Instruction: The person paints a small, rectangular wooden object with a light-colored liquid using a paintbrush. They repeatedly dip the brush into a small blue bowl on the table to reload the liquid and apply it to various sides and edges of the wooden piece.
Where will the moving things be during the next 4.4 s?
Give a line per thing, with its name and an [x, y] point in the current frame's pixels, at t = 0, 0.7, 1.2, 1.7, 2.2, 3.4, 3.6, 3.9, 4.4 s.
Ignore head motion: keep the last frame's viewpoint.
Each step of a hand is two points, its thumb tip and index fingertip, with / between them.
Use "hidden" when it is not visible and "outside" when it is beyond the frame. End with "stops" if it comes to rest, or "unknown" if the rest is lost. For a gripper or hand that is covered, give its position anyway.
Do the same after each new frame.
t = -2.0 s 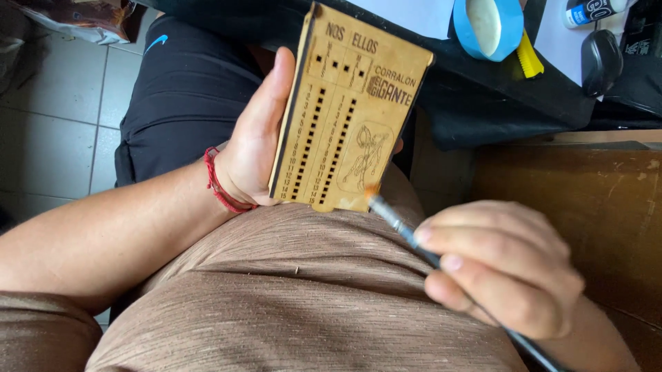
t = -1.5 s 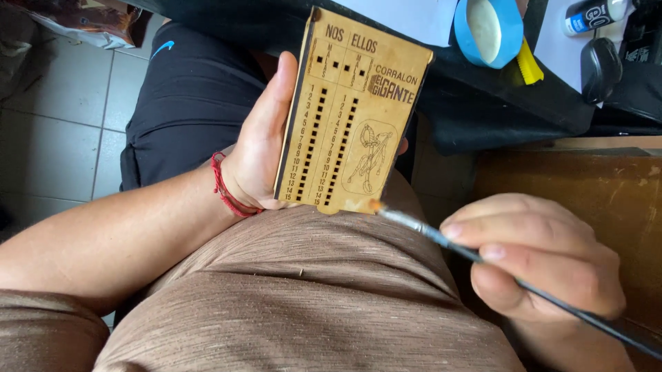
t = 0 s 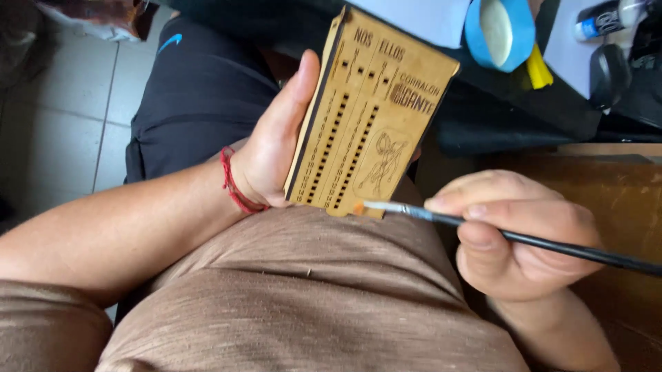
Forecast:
engraved wooden box: [369, 118] [364, 124] [368, 129] [363, 117] [364, 123] [364, 134] [368, 134] [347, 128] [350, 125]
black-handled paintbrush: [502, 236] [520, 252] [512, 212] [543, 247] [548, 202] [413, 265] [493, 182] [567, 289] [596, 252]
left hand: [304, 60]/[408, 103] [307, 64]/[404, 106] [306, 67]/[404, 114] [305, 61]/[403, 109] [307, 62]/[402, 107] [316, 69]/[411, 119] [320, 70]/[409, 113] [287, 54]/[401, 102] [285, 45]/[410, 90]
right hand: [481, 228]/[488, 209] [448, 217]/[470, 195] [457, 217]/[489, 192] [452, 247]/[453, 219] [474, 178]/[488, 166] [387, 259]/[393, 249] [427, 215]/[433, 207] [543, 282]/[528, 267] [635, 298]/[632, 267]

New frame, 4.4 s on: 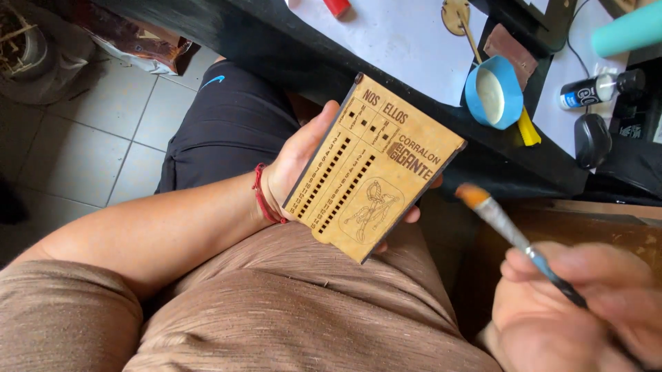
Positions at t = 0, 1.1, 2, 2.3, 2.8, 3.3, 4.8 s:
engraved wooden box: [372, 168] [381, 173] [386, 171] [387, 168] [383, 170] stops
black-handled paintbrush: [564, 287] [453, 282] [444, 305] [438, 286] [485, 302] [509, 293] [441, 321]
left hand: [331, 104]/[422, 147] [345, 116]/[410, 167] [358, 117]/[421, 176] [359, 117]/[418, 180] [358, 115]/[420, 171] [354, 117]/[419, 171] [355, 118]/[413, 169]
right hand: [591, 323]/[591, 302] [407, 244]/[418, 250] [396, 278]/[416, 270] [381, 266]/[401, 262] [448, 272]/[465, 277] [459, 269]/[483, 268] [404, 302]/[431, 307]

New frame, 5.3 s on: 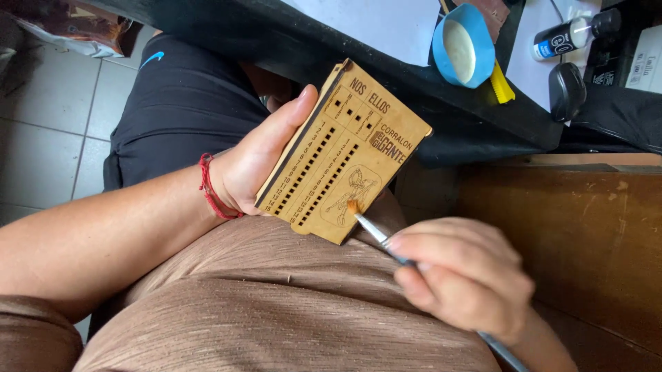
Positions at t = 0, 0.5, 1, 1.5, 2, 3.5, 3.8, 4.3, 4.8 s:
engraved wooden box: [343, 153] [342, 164] [343, 164] [344, 170] [334, 163] [397, 117] [384, 90] [387, 51] [385, 45]
black-handled paintbrush: [439, 291] [447, 257] [461, 253] [429, 251] [587, 237] [450, 206] [496, 145] [578, 129] [526, 85]
left hand: [306, 92]/[383, 149] [310, 104]/[377, 153] [313, 104]/[380, 151] [309, 105]/[378, 157] [286, 94]/[377, 148] [394, 216]/[375, 49] [367, 166]/[362, 52] [380, 91]/[386, 55] [381, 69]/[379, 46]
right hand: [416, 256]/[426, 251] [427, 214]/[437, 198] [421, 204]/[435, 211] [400, 208]/[409, 194] [626, 278]/[610, 251] [440, 163]/[418, 118] [486, 144]/[469, 99] [542, 94]/[547, 93] [490, 65]/[495, 59]

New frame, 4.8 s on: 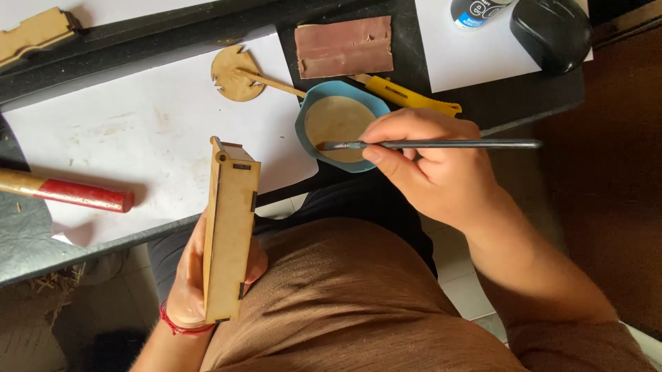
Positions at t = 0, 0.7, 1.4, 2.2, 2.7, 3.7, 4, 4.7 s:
engraved wooden box: [230, 231] [231, 222] [247, 234] [241, 275] [247, 296] [229, 322] [229, 323] [235, 345]
black-handled paintbrush: [429, 145] [473, 128] [415, 232] outside outside outside outside outside
left hand: [211, 306]/[241, 206] [206, 293]/[239, 194] [200, 323]/[251, 201] outside/[241, 245] outside/[239, 262] outside/[229, 283] outside/[229, 283] outside/[233, 296]
right hand: [369, 146]/[370, 139] [406, 131]/[404, 133] [393, 239]/[411, 207] outside outside outside outside outside

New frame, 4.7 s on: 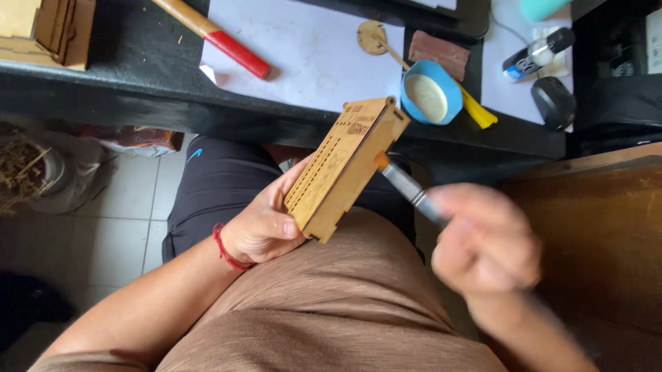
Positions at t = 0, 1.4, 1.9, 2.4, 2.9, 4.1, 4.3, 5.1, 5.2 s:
engraved wooden box: [345, 167] [346, 173] [346, 172] [349, 180] [347, 183] [350, 185] [351, 186] [353, 198] [352, 193]
black-handled paintbrush: [481, 253] [488, 269] [454, 311] [499, 267] [599, 216] [583, 182] [576, 220] [623, 152] [601, 195]
left hand: [295, 229]/[334, 153] [300, 238]/[335, 152] [301, 241]/[335, 152] [301, 244]/[342, 158] [298, 247]/[340, 162] [300, 249]/[344, 163] [301, 251]/[342, 162] [298, 258]/[344, 169] [297, 256]/[343, 168]
right hand: [444, 248]/[464, 237] [448, 251]/[471, 243] [415, 301]/[424, 287] [465, 241]/[482, 232] [597, 197]/[556, 190] [520, 160]/[520, 151] [530, 193]/[532, 180] [566, 143]/[569, 133] [554, 166]/[556, 161]

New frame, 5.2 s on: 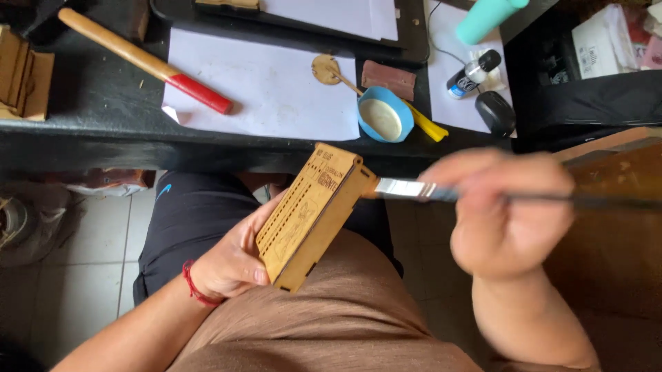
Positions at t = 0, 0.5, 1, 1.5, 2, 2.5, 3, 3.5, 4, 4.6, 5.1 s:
engraved wooden box: [316, 215] [316, 209] [314, 202] [312, 197] [313, 196] [314, 194] [310, 207] [296, 218] [342, 220] [300, 214] [295, 217]
black-handled paintbrush: [512, 196] [399, 317] [375, 331] [421, 273] [414, 285] [399, 297] [494, 169] [383, 196] [424, 205] [488, 134] [440, 111]
left hand: [265, 281]/[307, 192] [267, 273]/[308, 187] [265, 270]/[305, 183] [266, 266]/[298, 177] [264, 266]/[301, 178] [266, 264]/[303, 177] [255, 272]/[302, 182] [257, 266]/[330, 223] [296, 262]/[268, 159] [300, 229]/[286, 208] [298, 232]/[284, 208]
right hand: [472, 176]/[476, 171] [385, 311]/[388, 295] [359, 331]/[372, 314] [393, 263]/[400, 261] [389, 278]/[388, 264] [373, 302]/[373, 290] [483, 161]/[484, 153] [355, 200]/[365, 159] [347, 241]/[377, 232] [456, 124]/[451, 121] [417, 113]/[412, 117]

